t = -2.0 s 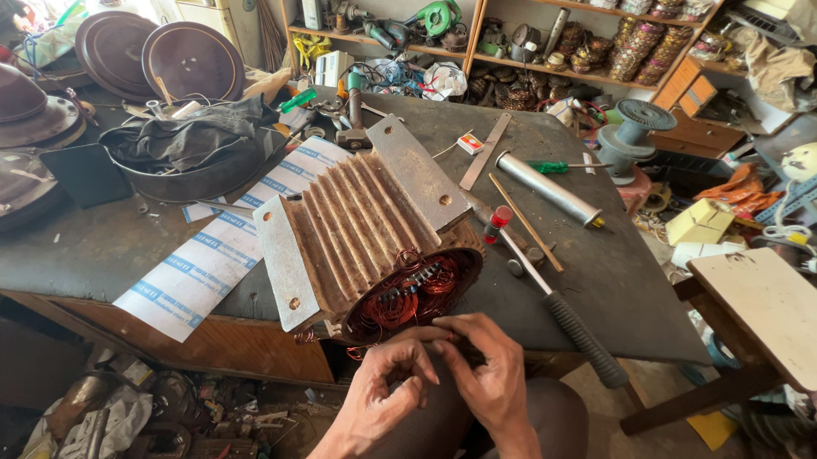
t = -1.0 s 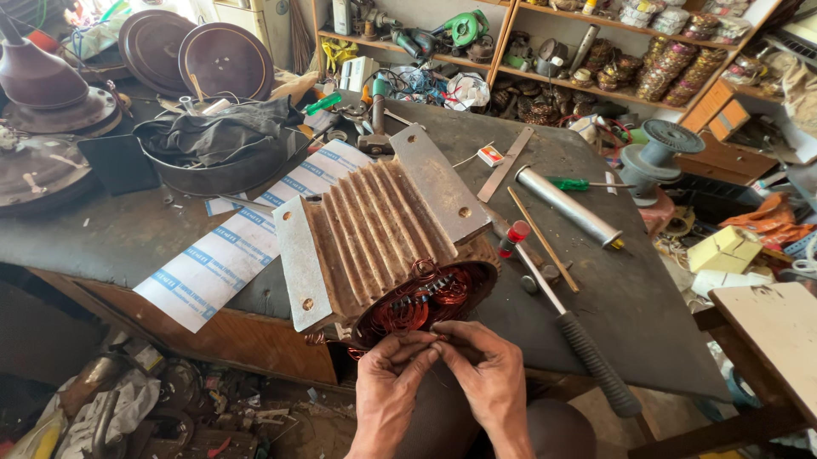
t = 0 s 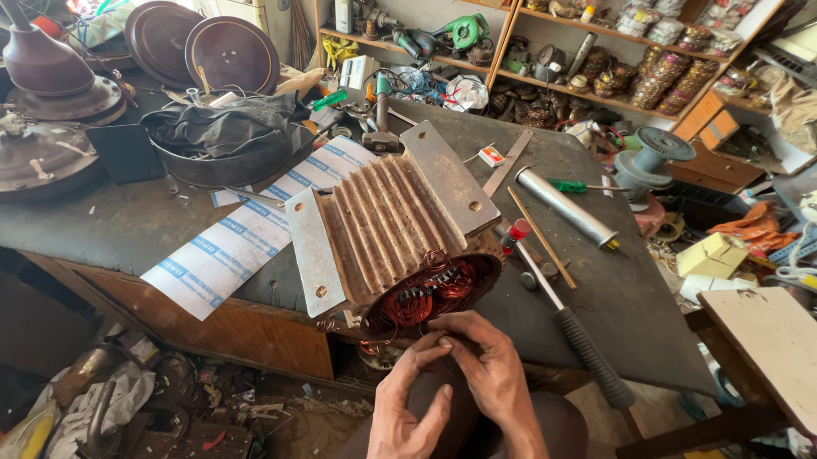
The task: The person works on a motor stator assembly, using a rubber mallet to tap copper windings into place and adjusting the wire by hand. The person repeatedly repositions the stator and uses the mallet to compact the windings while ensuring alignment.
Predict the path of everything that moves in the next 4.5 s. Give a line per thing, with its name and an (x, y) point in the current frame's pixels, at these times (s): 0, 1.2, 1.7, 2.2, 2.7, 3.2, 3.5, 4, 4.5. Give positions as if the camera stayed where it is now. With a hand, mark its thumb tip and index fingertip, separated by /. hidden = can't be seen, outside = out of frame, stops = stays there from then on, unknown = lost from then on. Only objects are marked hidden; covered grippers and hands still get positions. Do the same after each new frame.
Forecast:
left hand: (444, 392)/(445, 347) (436, 407)/(452, 366) (426, 370)/(430, 320) (412, 358)/(409, 312) (405, 360)/(405, 308) (395, 355)/(404, 308) (388, 356)/(400, 305) (392, 359)/(403, 310) (391, 358)/(406, 309)
right hand: (444, 341)/(435, 326) (485, 308)/(479, 293) (446, 392)/(449, 366) (467, 351)/(466, 342) (426, 364)/(431, 356) (427, 351)/(422, 339) (438, 358)/(434, 350) (423, 373)/(419, 359) (416, 364)/(416, 351)

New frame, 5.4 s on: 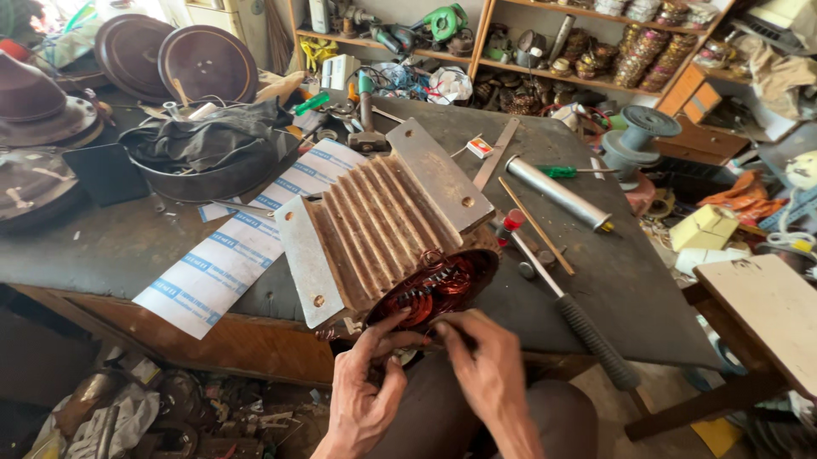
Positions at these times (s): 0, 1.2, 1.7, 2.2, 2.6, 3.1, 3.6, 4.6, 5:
left hand: (390, 362)/(403, 310) (401, 371)/(407, 311) (401, 370)/(406, 309) (416, 358)/(402, 306) (418, 351)/(404, 306) (419, 347)/(408, 303) (417, 350)/(403, 306) (428, 422)/(390, 329) (387, 421)/(386, 339)
right hand: (445, 339)/(441, 330) (436, 339)/(441, 320) (426, 350)/(424, 330) (426, 343)/(419, 328) (427, 340)/(419, 327) (429, 339)/(421, 322) (429, 340)/(420, 320) (424, 339)/(419, 322) (436, 331)/(428, 318)

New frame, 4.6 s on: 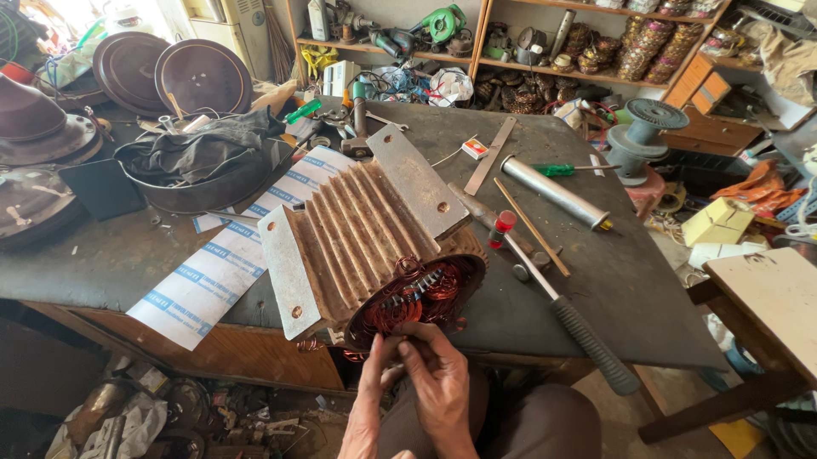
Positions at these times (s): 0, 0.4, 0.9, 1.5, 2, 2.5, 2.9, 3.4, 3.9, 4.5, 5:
left hand: (403, 435)/(369, 338) (360, 435)/(366, 349) (347, 386)/(316, 345) (335, 374)/(260, 312) (348, 368)/(298, 329) (387, 421)/(319, 354) (364, 416)/(315, 370) (339, 395)/(267, 339) (385, 437)/(349, 392) (402, 440)/(389, 384) (401, 429)/(388, 365)
right hand: (404, 348)/(399, 329) (417, 339)/(408, 325) (398, 351)/(394, 338) (469, 357)/(469, 336) (441, 360)/(442, 343) (404, 319)/(403, 300) (413, 358)/(421, 339) (368, 365)/(388, 344) (385, 372)/(395, 362) (419, 346)/(428, 343) (401, 341)/(405, 310)

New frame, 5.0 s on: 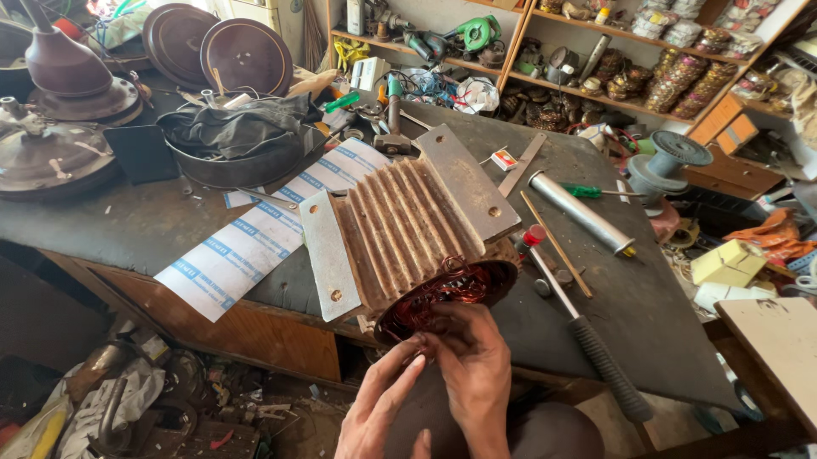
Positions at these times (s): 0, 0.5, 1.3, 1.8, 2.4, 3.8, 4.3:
left hand: (428, 425)/(423, 360) (433, 422)/(432, 335) (419, 367)/(405, 310) (411, 309)/(393, 245) (402, 311)/(391, 247) (406, 300)/(403, 237) (404, 301)/(405, 243)
right hand: (433, 338)/(439, 308) (451, 334)/(460, 297) (501, 336)/(508, 320) (459, 336)/(500, 309) (461, 320)/(476, 309) (451, 325)/(522, 249) (449, 331)/(517, 241)

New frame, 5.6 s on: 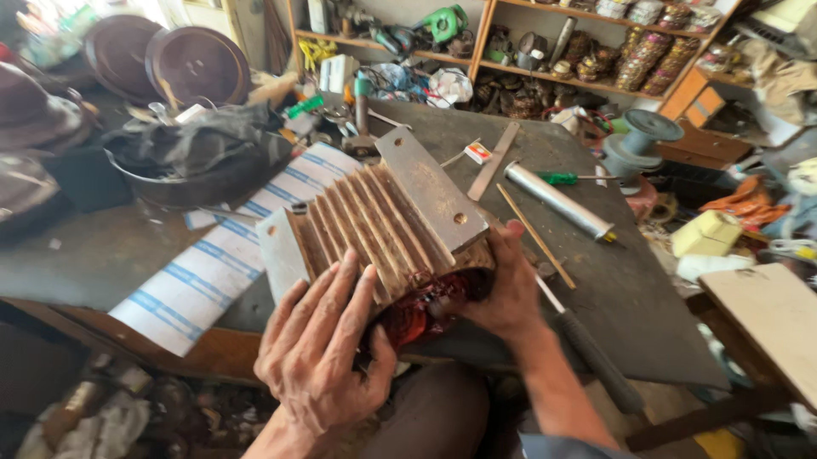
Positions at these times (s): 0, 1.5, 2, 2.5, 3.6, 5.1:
finned motor stator with copper windings: (378, 246) (374, 260) (370, 257) (369, 256) (389, 266) (405, 281)
left hand: (368, 327)/(366, 269) (365, 327)/(361, 271) (363, 327)/(358, 269) (361, 325)/(358, 268) (353, 318)/(350, 268) (351, 329)/(356, 265)
right hand: (440, 318)/(492, 230) (441, 302)/(454, 273) (427, 326)/(434, 308) (487, 309)/(499, 292) (428, 354)/(500, 274) (421, 356)/(516, 273)

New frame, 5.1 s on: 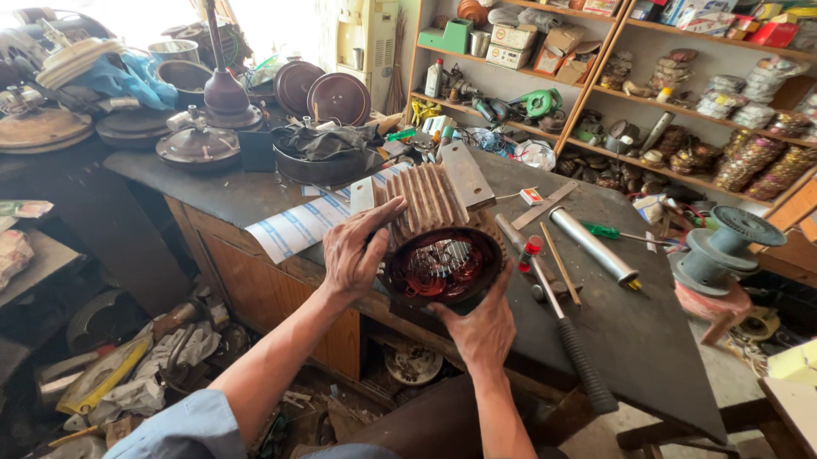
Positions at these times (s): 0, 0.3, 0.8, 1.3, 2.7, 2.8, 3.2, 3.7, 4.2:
finned motor stator with copper windings: (429, 226) (430, 221) (427, 209) (426, 207) (428, 198) (439, 201) (478, 209) (483, 222) (473, 216)
left hand: (385, 235)/(400, 198) (385, 231)/(397, 195) (384, 210)/(389, 171) (395, 165)/(408, 132) (397, 183)/(364, 152) (410, 176)/(379, 150) (458, 166)/(423, 122) (473, 169)/(444, 124) (456, 165)/(428, 129)
right hand: (431, 306)/(519, 261) (388, 298)/(486, 260) (410, 285)/(505, 254) (476, 180)/(481, 162) (465, 160)/(454, 139) (481, 160)/(479, 140) (502, 158)/(521, 144) (523, 176)/(530, 161) (505, 161)/(517, 144)

